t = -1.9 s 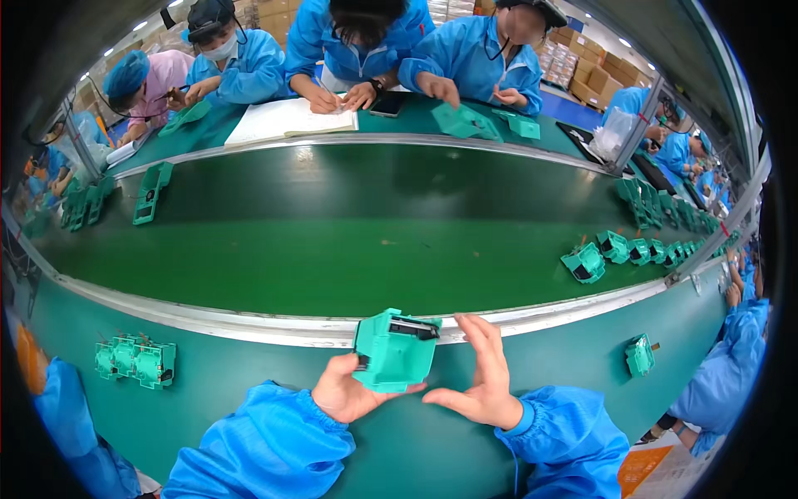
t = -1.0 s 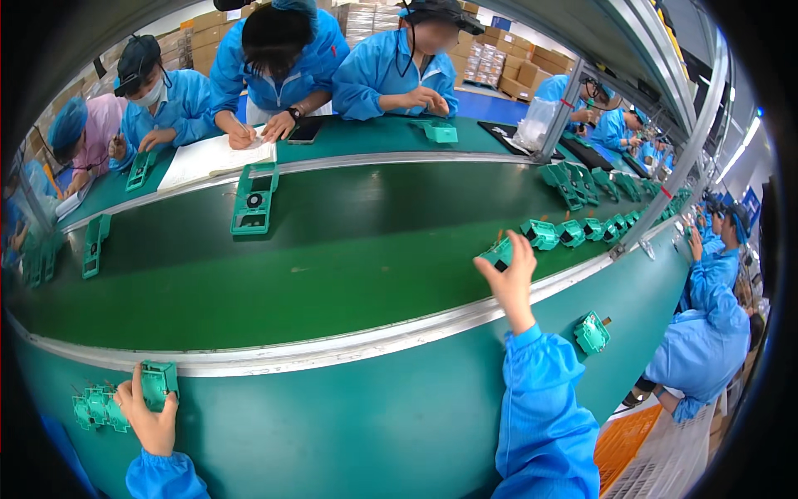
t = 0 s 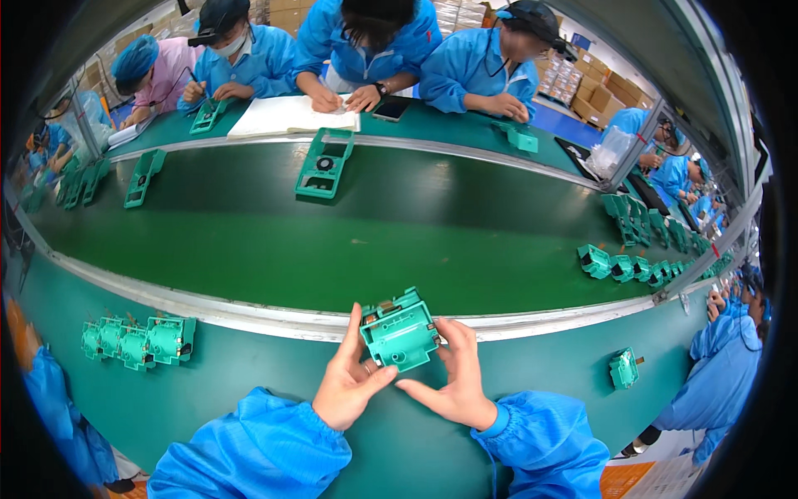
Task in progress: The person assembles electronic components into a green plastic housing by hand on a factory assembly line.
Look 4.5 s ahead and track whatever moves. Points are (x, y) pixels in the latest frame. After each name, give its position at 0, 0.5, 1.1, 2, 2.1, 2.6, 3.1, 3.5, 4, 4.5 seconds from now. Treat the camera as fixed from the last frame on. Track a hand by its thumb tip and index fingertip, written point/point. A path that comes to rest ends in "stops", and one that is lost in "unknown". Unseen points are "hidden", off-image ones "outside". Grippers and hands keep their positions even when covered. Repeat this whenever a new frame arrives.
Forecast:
green plastic housing: (399, 332) (400, 329) (406, 336) (393, 336) (393, 337) (396, 344) (373, 349) (372, 352) (379, 373) (229, 336)
left hand: (397, 371)/(357, 307) (386, 370)/(368, 303) (383, 367)/(373, 307) (409, 397)/(354, 303) (404, 386)/(354, 305) (394, 381)/(368, 321) (322, 337)/(395, 337) (317, 336)/(399, 340) (320, 375)/(385, 348) (237, 353)/(219, 315)
right hand: (402, 378)/(443, 318) (431, 358)/(435, 314) (441, 345)/(422, 328) (424, 365)/(409, 349) (424, 369)/(409, 352) (435, 355)/(419, 348) (411, 404)/(424, 352) (410, 404)/(424, 350) (416, 407)/(426, 354) (411, 376)/(411, 346)

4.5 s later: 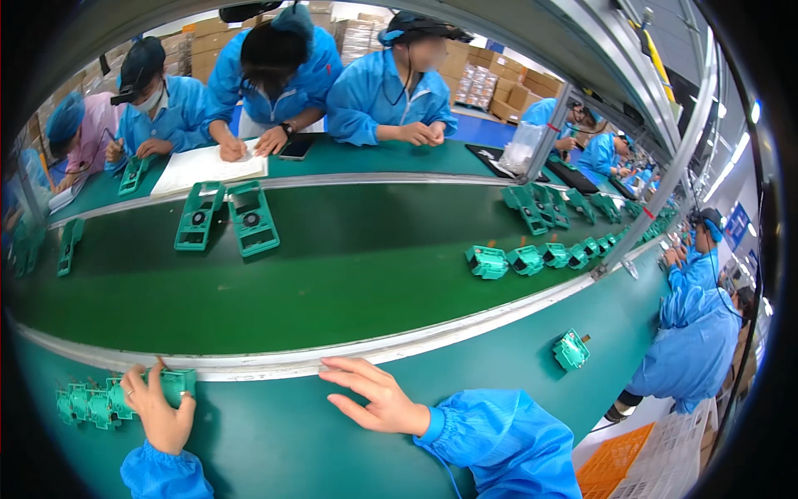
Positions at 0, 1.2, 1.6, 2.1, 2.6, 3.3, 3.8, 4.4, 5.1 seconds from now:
green plastic housing: (173, 388) (146, 395) stops
green plastic housing: (486, 262) (332, 370) (336, 377) (339, 375) (341, 376) (350, 378) (348, 373) (336, 379) (304, 381)
left hand: (185, 403)/(162, 370) (332, 402)/(295, 340) (330, 416)/(306, 345) (320, 413)/(311, 344) (324, 411)/(307, 347) (337, 412)/(311, 349) (333, 406)/(315, 349) (295, 383)/(348, 370) (323, 409)/(296, 366)
right hand: (333, 400)/(325, 374) (353, 408)/(349, 394) (359, 409)/(360, 344) unknown

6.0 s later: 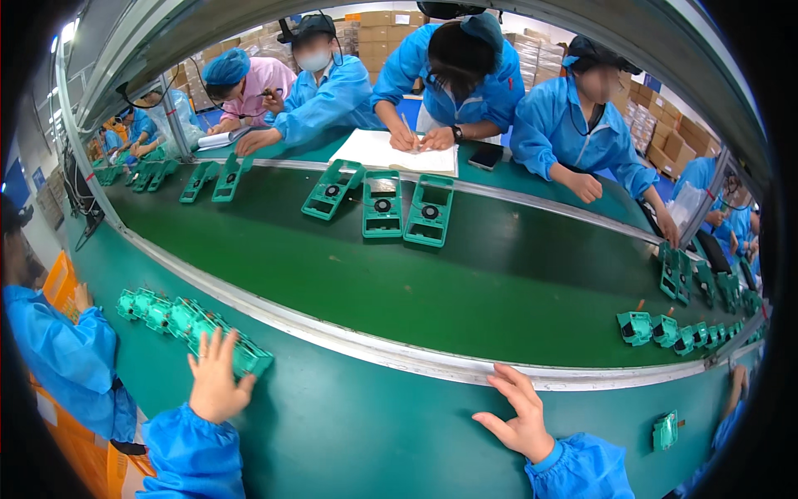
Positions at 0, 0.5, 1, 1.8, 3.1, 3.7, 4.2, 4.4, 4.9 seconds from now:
green plastic housing: (185, 318) (166, 298) stops
green plastic housing: (208, 332) (182, 316) stops
green plastic housing: (248, 358) (204, 339) stops
green plastic housing: (635, 327) (635, 327) (632, 327) (490, 377) (499, 380) (505, 384) (507, 389) (503, 381) (502, 380)
green plastic housing: (160, 317) (141, 299) stops
green plastic housing: (145, 306) (125, 298) stops
left hand: (247, 384)/(231, 333) (397, 390)/(398, 380) (481, 424)/(480, 416) (458, 385)/(454, 339) (464, 411)/(471, 350) (466, 416)/(473, 351) (460, 417)/(479, 361) (466, 408)/(473, 350) (483, 414)/(473, 353)
right hand: (474, 417)/(491, 381) (574, 339)/(591, 318) (622, 335)/(654, 318) (510, 398)/(521, 357) (521, 394)/(509, 368) (532, 392)/(515, 370) (532, 385)/(519, 376) (529, 380)/(517, 359) (502, 411)/(517, 366)

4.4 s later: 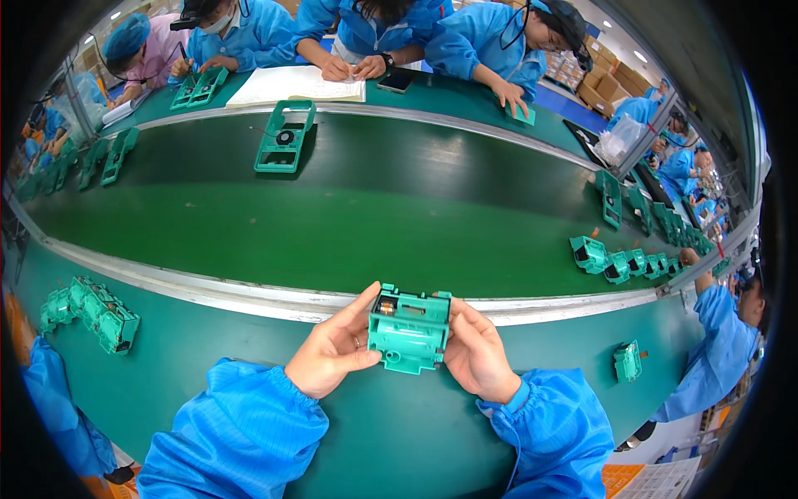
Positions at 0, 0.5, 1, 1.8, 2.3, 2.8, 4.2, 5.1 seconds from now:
green plastic housing: (117, 329) (117, 329) (117, 329) (117, 329) (117, 329) (117, 329) (97, 327) (109, 325)
green plastic housing: (409, 328) (406, 329) (382, 339) (390, 344) (396, 343) (407, 342) (135, 337) (136, 340)
left hand: (383, 359)/(380, 288) (402, 366)/(382, 292) (325, 330)/(406, 318) (346, 339)/(386, 318) (366, 347)/(400, 307) (384, 345)/(406, 308) (158, 344)/(122, 307) (378, 368)/(386, 346)
right hand: (454, 319)/(436, 294) (425, 359)/(434, 303) (398, 401)/(437, 327) (401, 380)/(427, 319) (407, 370)/(434, 303) (417, 374)/(444, 312) (427, 354)/(425, 324) (565, 267)/(590, 252)

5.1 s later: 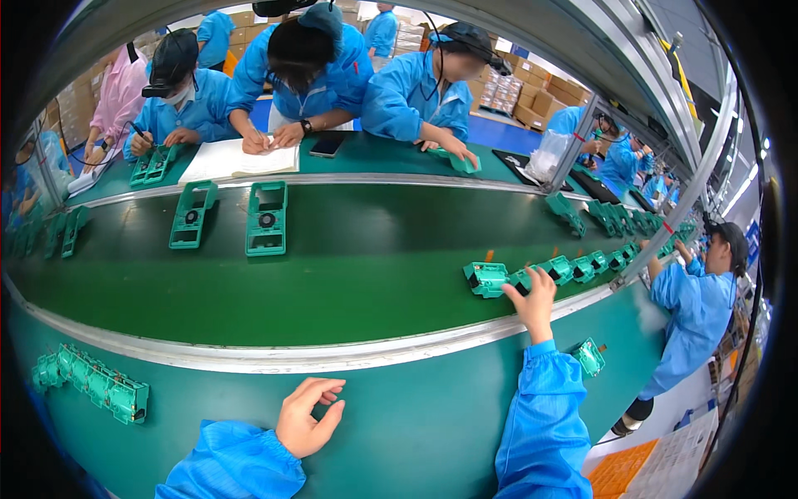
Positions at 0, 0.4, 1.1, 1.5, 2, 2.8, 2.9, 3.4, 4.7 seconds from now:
green plastic housing: (486, 278) (478, 282) (322, 349) (307, 372) (320, 371) (337, 380) (338, 380) (327, 374) (173, 397)
left hand: (341, 406)/(343, 386) (340, 409)/(342, 389) (343, 407)/(312, 344) (341, 412)/(310, 342) (322, 403)/(309, 346) (327, 416)/(319, 363) (333, 423)/(320, 362) (355, 421)/(307, 344) (179, 416)/(151, 377)
right hand: (505, 288)/(527, 268) (481, 301)/(487, 287) (395, 380)/(381, 371) (363, 406)/(372, 345) (365, 414)/(368, 344) (384, 418)/(361, 365) (384, 418)/(362, 365) (367, 404)/(359, 360) (456, 296)/(481, 262)

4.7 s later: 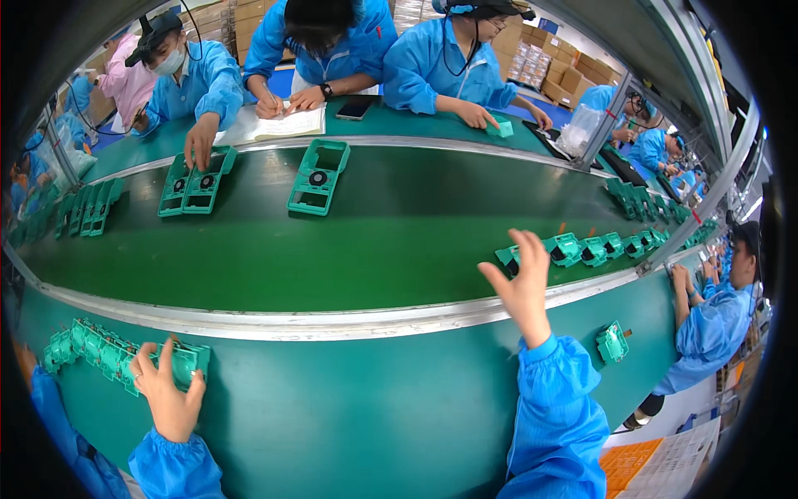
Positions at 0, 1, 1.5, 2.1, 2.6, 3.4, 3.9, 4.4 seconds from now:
green plastic housing: (512, 259) (369, 327) (375, 334) (373, 332) (361, 334) (355, 346) (229, 370) (204, 365)
left hand: (193, 382)/(166, 343) (363, 360)/(339, 297) (366, 366)/(346, 302) (365, 363)/(343, 302) (390, 382)/(338, 306) (318, 345)/(356, 326) (267, 388)/(233, 350) (148, 377)/(106, 359)
right hand: (487, 268)/(514, 234) (418, 347)/(418, 300) (422, 335)/(401, 310) (420, 337)/(397, 316) (402, 365)/(388, 336) (385, 390)/(405, 317) (391, 378)/(404, 318) (398, 373)/(406, 317)

